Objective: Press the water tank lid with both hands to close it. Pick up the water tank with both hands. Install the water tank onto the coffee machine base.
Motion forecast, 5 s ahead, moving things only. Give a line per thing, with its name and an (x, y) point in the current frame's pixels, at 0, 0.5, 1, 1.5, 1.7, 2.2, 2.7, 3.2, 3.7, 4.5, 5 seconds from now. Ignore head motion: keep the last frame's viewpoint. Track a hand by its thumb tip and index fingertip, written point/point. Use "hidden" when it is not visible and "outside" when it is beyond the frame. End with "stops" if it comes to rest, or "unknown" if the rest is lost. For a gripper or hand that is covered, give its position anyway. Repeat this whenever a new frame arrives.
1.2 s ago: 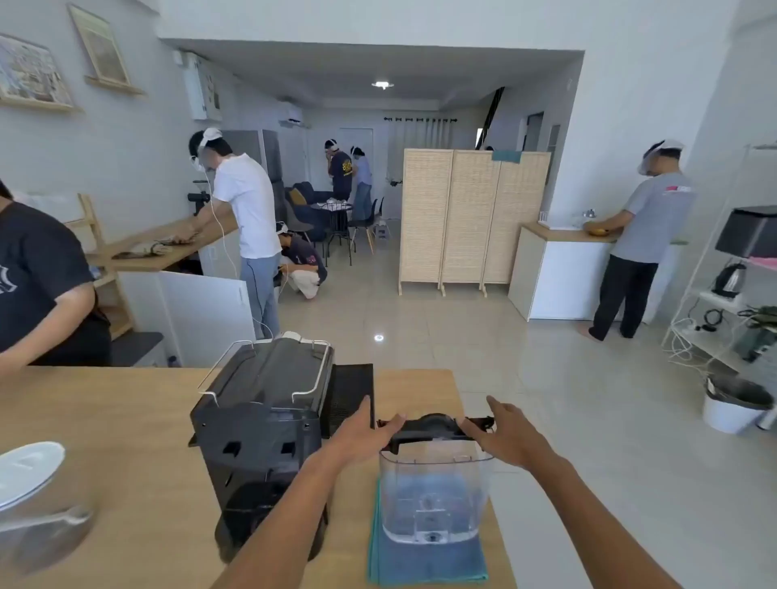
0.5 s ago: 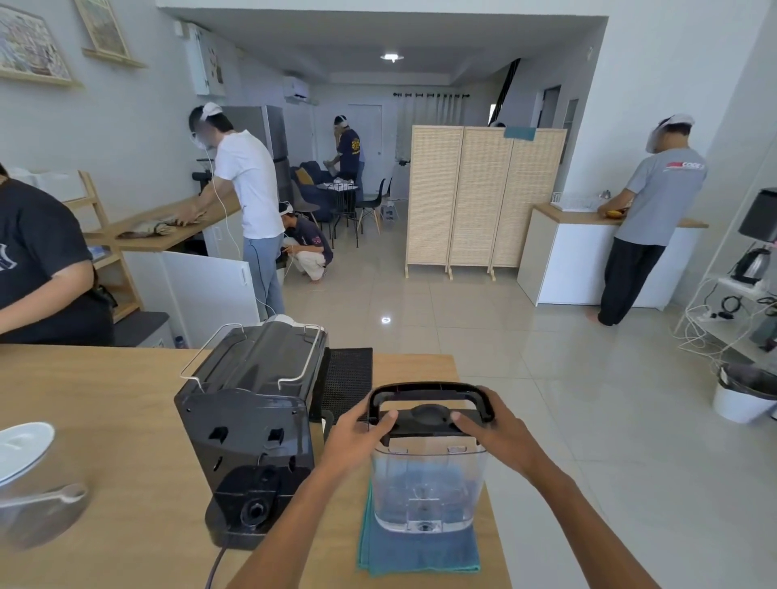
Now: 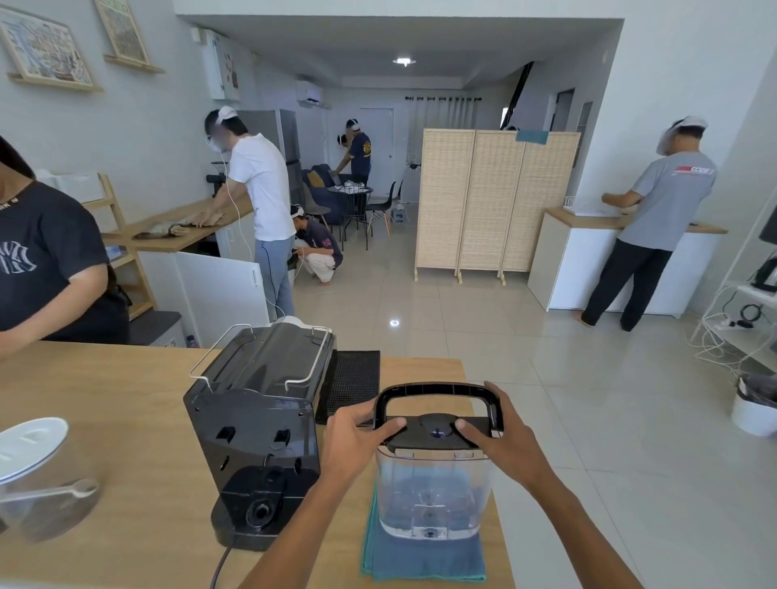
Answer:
clear water tank with black lid: (433, 476) (434, 476) (434, 474) (434, 475) (434, 472) (435, 474) (435, 475) (396, 471) (273, 467) (212, 443) (213, 451)
left hand: (402, 422)/(393, 402) (408, 417)/(388, 381) (393, 388)/(388, 373) (391, 395)/(383, 371) (391, 404)/(382, 376) (414, 447)/(382, 394) (425, 471)/(386, 399) (371, 468)/(332, 392) (248, 460)/(207, 387) (196, 432)/(172, 371) (202, 441)/(178, 384)
right hand: (458, 424)/(482, 384) (473, 403)/(489, 376) (483, 395)/(482, 383) (483, 396)/(484, 380) (485, 404)/(488, 379) (472, 441)/(489, 397) (459, 481)/(485, 405) (418, 475)/(462, 388) (298, 473)/(361, 384) (228, 436)/(304, 364) (226, 448)/(300, 378)

